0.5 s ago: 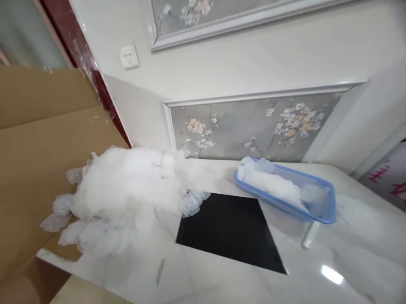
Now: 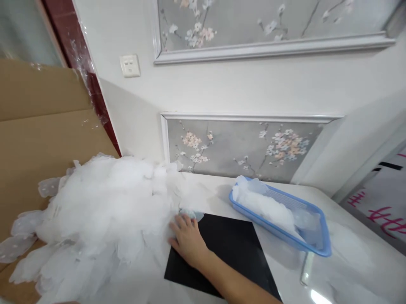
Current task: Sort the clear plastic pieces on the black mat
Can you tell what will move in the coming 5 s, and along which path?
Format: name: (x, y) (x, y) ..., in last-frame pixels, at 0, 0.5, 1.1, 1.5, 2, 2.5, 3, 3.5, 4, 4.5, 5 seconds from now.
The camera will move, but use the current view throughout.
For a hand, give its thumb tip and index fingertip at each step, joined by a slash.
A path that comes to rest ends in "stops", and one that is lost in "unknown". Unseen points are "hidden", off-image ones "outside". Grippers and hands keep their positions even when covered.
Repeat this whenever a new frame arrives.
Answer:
clear plastic piece: hidden (185, 240) (198, 235) (199, 235) (200, 236) (203, 238) (202, 240) (201, 239) (201, 239) (198, 243) (196, 240)
clear plastic piece: hidden (208, 246) (223, 234) (221, 238) (228, 234) (230, 233) (228, 243) (226, 243) (225, 250) (220, 251) (220, 251)
blue plastic basket: (279, 217) (279, 217) (279, 217) (279, 217) (279, 217) (279, 217) (279, 217) (279, 217) (279, 217) (271, 212) (229, 208)
right hand: (171, 238)/(170, 225) (219, 256)/(206, 246) (234, 233)/(224, 228) (239, 226)/(219, 226) (233, 236)/(230, 231) (235, 234)/(232, 228) (234, 237)/(238, 244) (242, 225)/(229, 230) (230, 237)/(225, 239) (302, 224)/(319, 214) (284, 212)/(286, 200)

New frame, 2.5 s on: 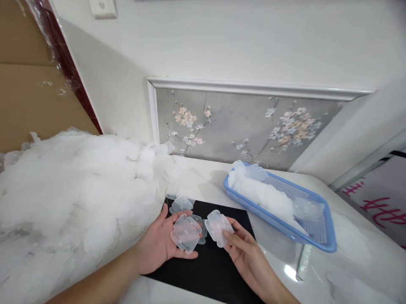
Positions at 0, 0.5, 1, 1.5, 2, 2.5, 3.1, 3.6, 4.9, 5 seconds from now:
clear plastic piece: (186, 233) (183, 236) (183, 234) (183, 234) (179, 239) stops
clear plastic piece: (219, 228) (216, 242) (213, 241) (211, 249) (206, 249) stops
blue plastic basket: (279, 208) (279, 208) (279, 208) (279, 208) (270, 202) (225, 203) stops
left hand: (168, 204)/(192, 213) (181, 233)/(174, 238) (171, 206)/(184, 208) (173, 208)/(186, 210) (173, 209)/(184, 213) stops
right hand: (225, 229)/(221, 220) (224, 234)/(228, 240) (235, 218)/(218, 223) (219, 233)/(213, 233) (301, 215)/(318, 204) (281, 202)/(284, 188) (253, 206)/(244, 185) (255, 206)/(249, 190) (251, 198)/(246, 182) (252, 199)/(247, 181)

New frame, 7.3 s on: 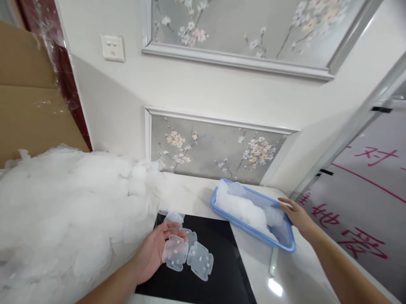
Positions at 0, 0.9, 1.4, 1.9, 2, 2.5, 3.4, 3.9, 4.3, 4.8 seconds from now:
clear plastic piece: (175, 253) (176, 249) (179, 249) (180, 247) (181, 242) (198, 256) (202, 243) (198, 248) (208, 246) (208, 239)
clear plastic piece: (200, 261) (209, 252) (210, 249) (212, 253) (211, 251) (205, 268) (219, 279) (221, 288) (219, 272) (231, 275)
clear plastic piece: (188, 239) (188, 239) (188, 239) (188, 239) (188, 239) (188, 239) (179, 249) (180, 266) (184, 253) (184, 240)
left hand: (169, 222)/(178, 226) (180, 234)/(180, 227) (172, 250)/(184, 224) (181, 241)/(184, 243) (180, 234)/(183, 233) (194, 248)/(204, 249) (179, 246)/(187, 234) (189, 243)/(189, 248) (185, 245)/(189, 239) (175, 229)/(184, 222)
right hand: (280, 201)/(279, 200) (215, 241)/(213, 238) (218, 260)/(206, 246) (223, 237)/(214, 244) (223, 236)/(212, 240) (209, 257)/(213, 263) (203, 247)/(200, 247) (202, 270)/(196, 234) (210, 240)/(209, 249) (216, 240)/(208, 232)

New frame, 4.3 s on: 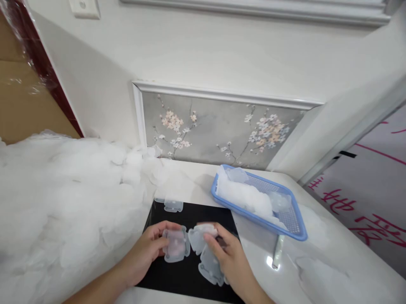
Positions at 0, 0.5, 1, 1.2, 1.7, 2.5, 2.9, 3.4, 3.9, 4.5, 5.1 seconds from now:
clear plastic piece: (202, 238) (202, 231) (224, 256) hidden hidden hidden hidden hidden hidden hidden hidden
clear plastic piece: (212, 267) (225, 271) (228, 273) (221, 278) (216, 281) (230, 284) (236, 274) hidden hidden hidden hidden
clear plastic piece: (176, 244) (176, 231) (179, 233) (181, 237) (185, 245) (196, 242) (199, 234) (226, 261) (227, 268) (228, 278) (229, 274)
clear plastic piece: (173, 205) (173, 205) (173, 205) (173, 205) (173, 205) (174, 206) (178, 221) (181, 234) (184, 245) (197, 246) (214, 256)
clear plastic piece: (160, 197) (160, 197) (160, 197) (160, 197) (160, 197) (160, 197) (160, 197) (160, 197) (160, 197) (168, 216) (177, 237)
left hand: (176, 238)/(181, 230) (165, 221)/(177, 212) (158, 211)/(179, 214) (159, 212)/(182, 216) (159, 214)/(186, 220) (172, 217)/(178, 203) (176, 209)/(174, 218) (165, 212)/(187, 221) (169, 218)/(189, 222) (170, 216)/(171, 205) (170, 217)/(176, 212)
right hand: (204, 233)/(203, 240) (211, 233)/(203, 222) (208, 233)/(228, 246) (206, 243)/(210, 242) (202, 253)/(194, 232) (207, 231)/(202, 230) (212, 232)/(203, 222) (209, 232)/(228, 243) (199, 249)/(190, 249) (207, 232)/(199, 234) (206, 233)/(221, 242)

